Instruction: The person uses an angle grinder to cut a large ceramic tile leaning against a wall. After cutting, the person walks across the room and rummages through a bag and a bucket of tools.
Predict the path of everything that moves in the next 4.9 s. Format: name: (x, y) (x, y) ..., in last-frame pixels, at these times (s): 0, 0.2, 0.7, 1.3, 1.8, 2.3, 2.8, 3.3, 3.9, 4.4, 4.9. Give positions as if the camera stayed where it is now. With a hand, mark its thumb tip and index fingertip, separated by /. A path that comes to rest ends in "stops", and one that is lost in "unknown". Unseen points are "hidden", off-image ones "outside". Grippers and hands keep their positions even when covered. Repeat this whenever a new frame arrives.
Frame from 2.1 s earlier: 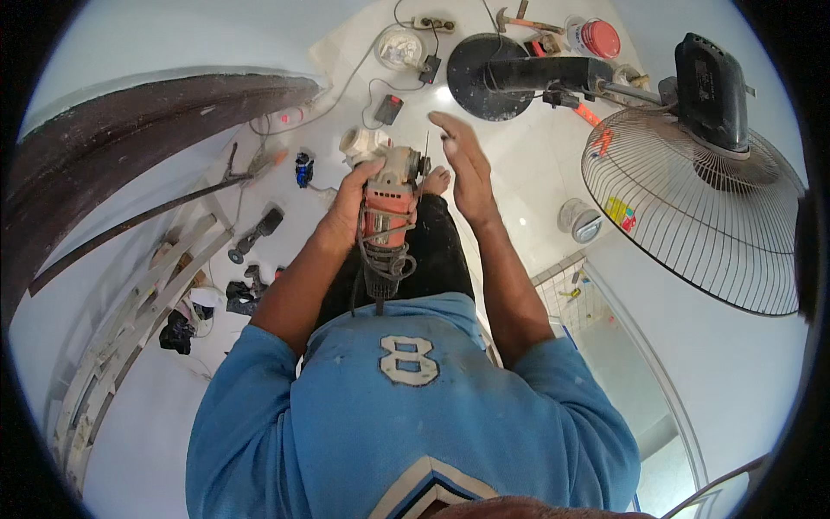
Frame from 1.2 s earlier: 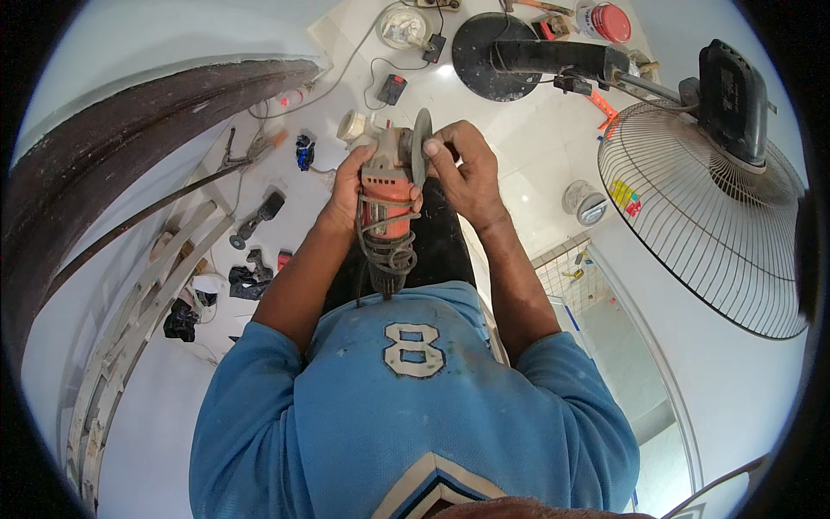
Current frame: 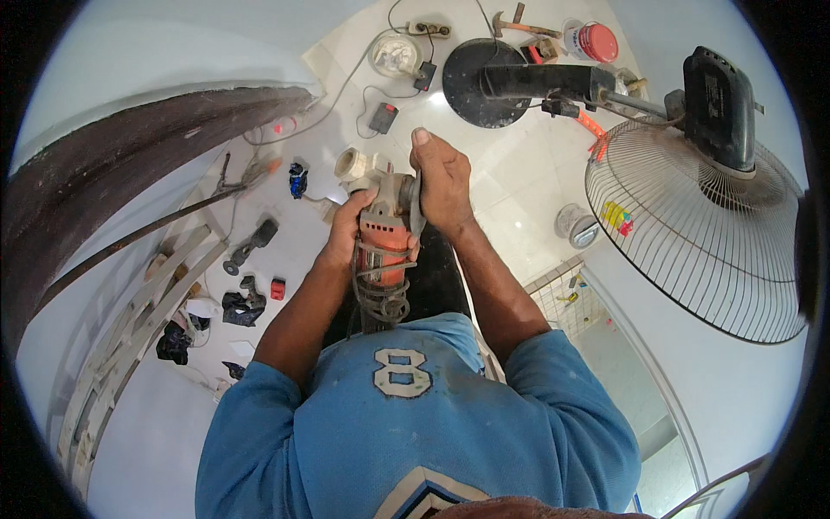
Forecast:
orange angle grinder: (385, 243) (383, 241) (364, 220) (375, 236) (418, 246) (464, 259) (507, 276) (540, 304) (544, 330) (547, 343) (554, 359)
beige power strip with black charger: (429, 29) (429, 29) (429, 29) (428, 28) (436, 51) (452, 103) (477, 160) (497, 209) (518, 237) (534, 255) (546, 247)
white multi-socket plug adapter: (358, 166) (354, 168) (329, 178) (343, 219) (381, 233) (431, 255) (475, 279) (512, 304) (515, 329) (523, 341) (531, 357)
left hand: (366, 185)/(410, 197) (362, 185)/(404, 197) (353, 206)/(381, 202) (359, 234)/(381, 229) (401, 245)/(421, 231) (449, 261)/(461, 242) (497, 285)/(502, 262) (535, 304)/(539, 291) (537, 332)/(541, 319) (542, 344)/(545, 333) (552, 365)/(553, 351)
right hand: (420, 132)/(420, 171) (417, 131)/(417, 168) (360, 137)/(376, 135) (433, 43)/(438, 39) (448, 60)/(456, 65) (464, 108)/(474, 110) (490, 172)/(500, 166) (508, 201)/(510, 210) (526, 243)/(531, 241) (538, 261)/(542, 259) (552, 257)/(555, 257)

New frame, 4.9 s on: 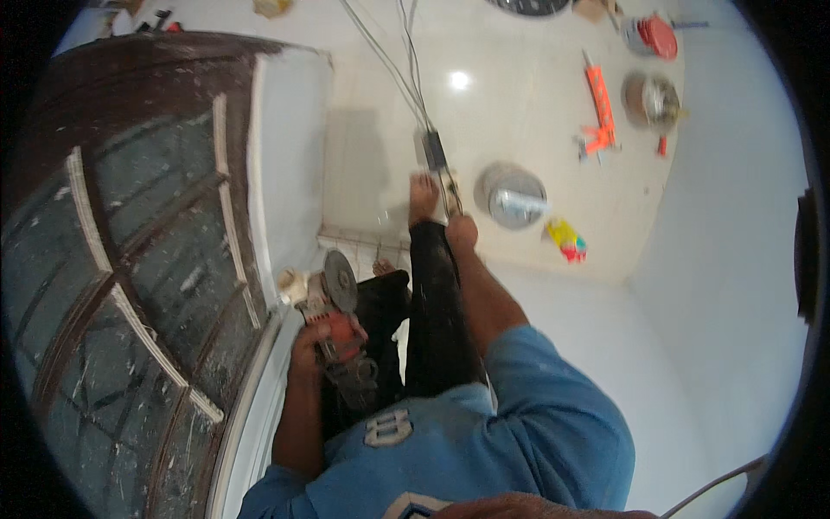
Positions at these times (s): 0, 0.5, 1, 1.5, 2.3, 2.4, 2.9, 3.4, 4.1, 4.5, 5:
orange angle grinder: (338, 331) (351, 343) (357, 361) (360, 357) (382, 370) (387, 369) (363, 357) (347, 358) (362, 345) (368, 326) (333, 305)
beige power strip with black charger: (449, 192) (445, 206) (438, 181) (418, 187) stops
white multi-socket plug adapter: (296, 287) (317, 313) (327, 334) (321, 343) (352, 347) (350, 356) (328, 374) (386, 324) (376, 329) (403, 301) (600, 255)
left hand: (324, 335)/(347, 317) (343, 344)/(359, 331) (350, 362)/(367, 349) (354, 357)/(370, 346) (389, 374)/(393, 356) (394, 375)/(398, 361) (345, 348)/(362, 336) (333, 364)/(343, 336) (348, 348)/(358, 304) (356, 328)/(364, 301) (310, 305)/(314, 296)
right hand: (449, 220)/(453, 227) (451, 221)/(455, 229) (436, 194)/(442, 199) (459, 269)/(461, 268) (373, 340)/(370, 315) (367, 351)/(371, 322) (366, 361)/(350, 326) (425, 305)/(402, 309) (411, 304)/(400, 299) (412, 291)/(431, 274) (611, 250)/(613, 234)

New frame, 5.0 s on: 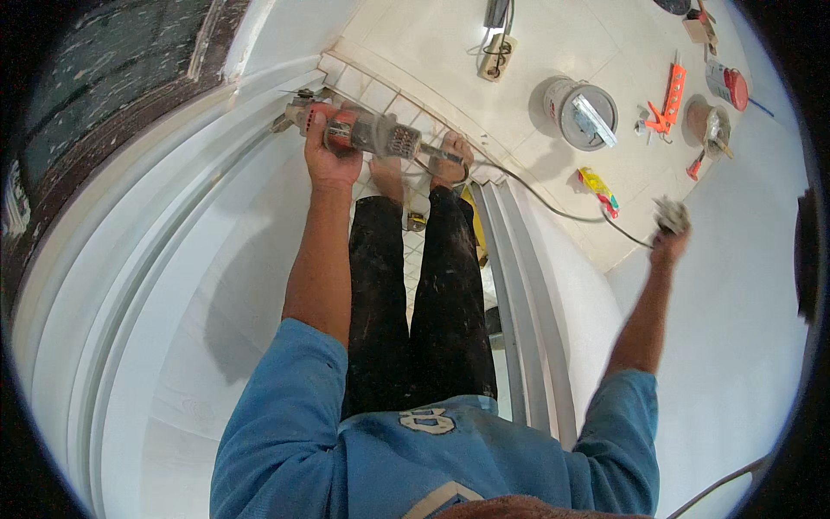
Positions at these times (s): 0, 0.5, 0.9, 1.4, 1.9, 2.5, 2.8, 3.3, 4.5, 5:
orange angle grinder: (350, 130) (351, 122) (375, 169) (415, 181) (424, 163) (432, 165) (432, 162) (432, 162) (402, 151) (399, 142)
white multi-socket plug adapter: (670, 215) (773, 348) (713, 210) (504, 127) (458, 99) (458, 99) (458, 99) (458, 99) (487, 112) (526, 84)
left hand: (316, 115)/(325, 108) (322, 109)/(328, 107) (349, 153)/(386, 135) (429, 200)/(428, 176) (435, 180)/(404, 141) (421, 144)/(448, 147) (424, 145)/(449, 149) (419, 144)/(445, 147) (406, 161)/(420, 157) (400, 152)/(417, 153)
right hand: (672, 218)/(677, 206) (781, 337)/(779, 321) (704, 223)/(722, 199) (490, 131)/(517, 131) (468, 97)/(449, 87) (449, 118)/(437, 98) (454, 135)/(443, 99) (447, 115)/(434, 103) (480, 122)/(496, 122) (522, 94)/(529, 92)

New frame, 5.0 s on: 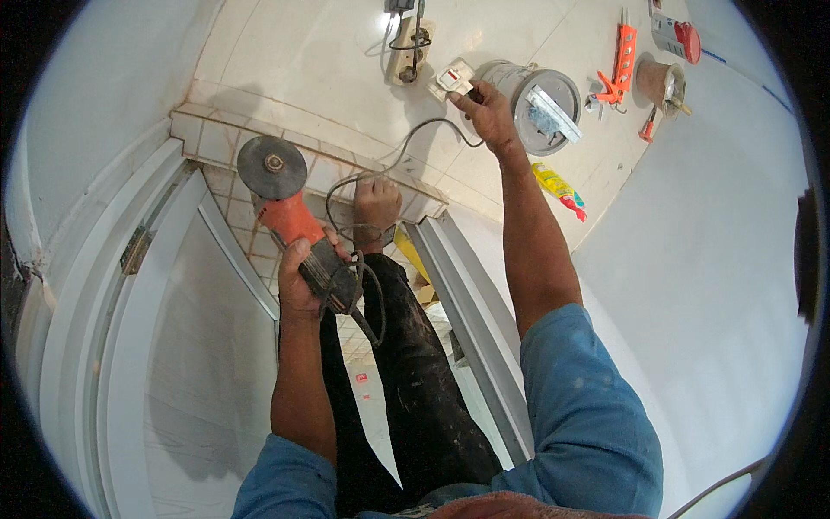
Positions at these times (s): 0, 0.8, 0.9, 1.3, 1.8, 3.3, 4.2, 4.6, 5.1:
orange angle grinder: (294, 223) (294, 222) (292, 223) (292, 222) (290, 221) (266, 311) (233, 478) (269, 489) (263, 385)
white multi-socket plug adapter: (454, 80) (448, 62) (442, 62) (435, 61) (427, 55) stops
left hand: (300, 241)/(324, 228) (296, 239)/(320, 225) (296, 239)/(319, 226) (294, 237)/(319, 225) (294, 237)/(318, 225) (288, 348)/(298, 293) (269, 497)/(246, 445) (304, 493)/(277, 457) (278, 386)/(265, 362)
right hand: (451, 96)/(458, 91) (459, 73)/(448, 74) (450, 75)/(442, 75) (433, 76)/(427, 70) (428, 70)/(425, 62) (429, 89)/(450, 79) (427, 307)/(436, 287) (372, 295)/(384, 283) (342, 277)/(349, 262)

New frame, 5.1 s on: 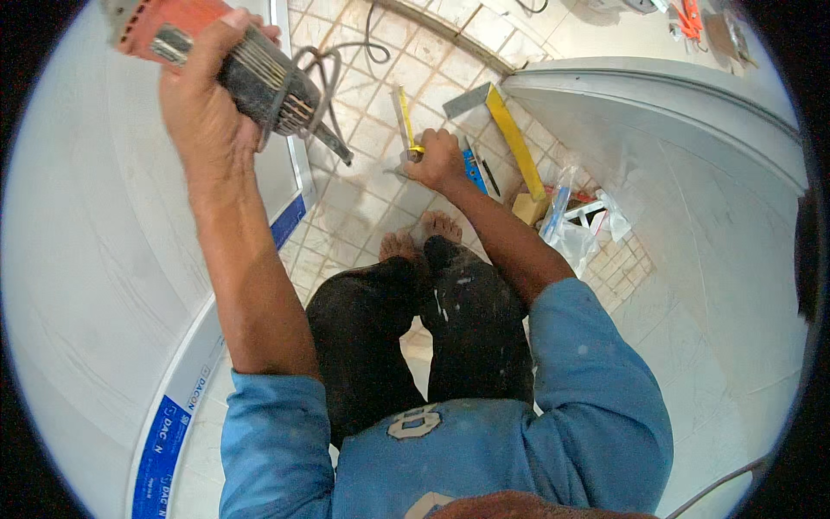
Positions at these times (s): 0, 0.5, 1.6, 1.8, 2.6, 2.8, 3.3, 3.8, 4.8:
orange angle grinder: (207, 39) (216, 47) (218, 151) (278, 154) (337, 115) (336, 109) (264, 99) (327, 49) outside
yellow tape measure: (414, 156) (491, 94) (487, 177) (474, 156) (440, 80) (456, 75) hidden hidden hidden
left hand: (226, 24)/(239, 20) (226, 87)/(289, 14) (224, 218)/(285, 37) (283, 228)/(360, 68) (336, 168)/(401, 71) (328, 155)/(394, 65) (276, 115)/(293, 82) (312, 62)/(355, 43) outside
right hand: (410, 163)/(424, 146) (480, 110)/(495, 83) (468, 164)/(469, 144) (456, 146)/(471, 108) (444, 52)/(434, 35) (455, 52)/(446, 45) (512, 130)/(544, 131) outside outside

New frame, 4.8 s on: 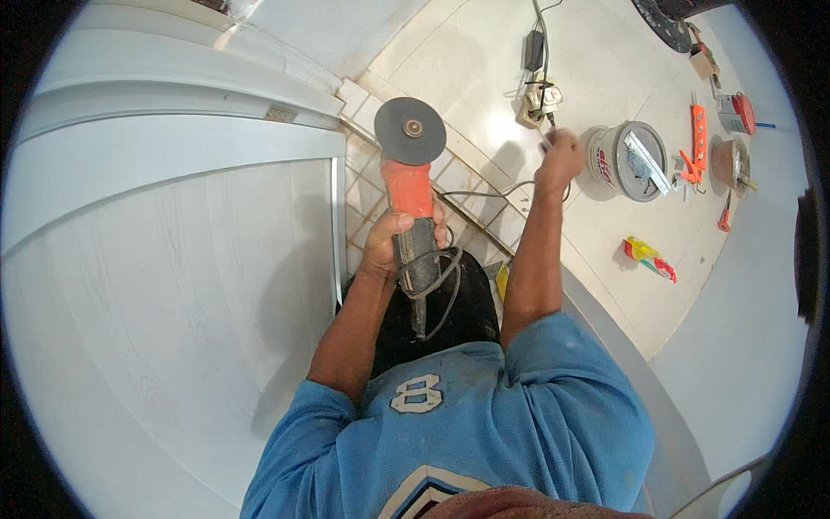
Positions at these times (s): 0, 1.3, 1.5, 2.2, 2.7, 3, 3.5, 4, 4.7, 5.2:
orange angle grinder: (411, 195) outside outside outside outside outside outside outside outside outside
white door with blue label film: (169, 311) (169, 311) (169, 311) (27, 324) hidden hidden hidden hidden hidden hidden
left hand: (407, 216)/(434, 197) (303, 510)/(251, 503) (253, 508)/outside outside outside outside outside outside outside unknown
right hand: (561, 131)/(558, 132) outside outside outside outside outside outside outside outside outside

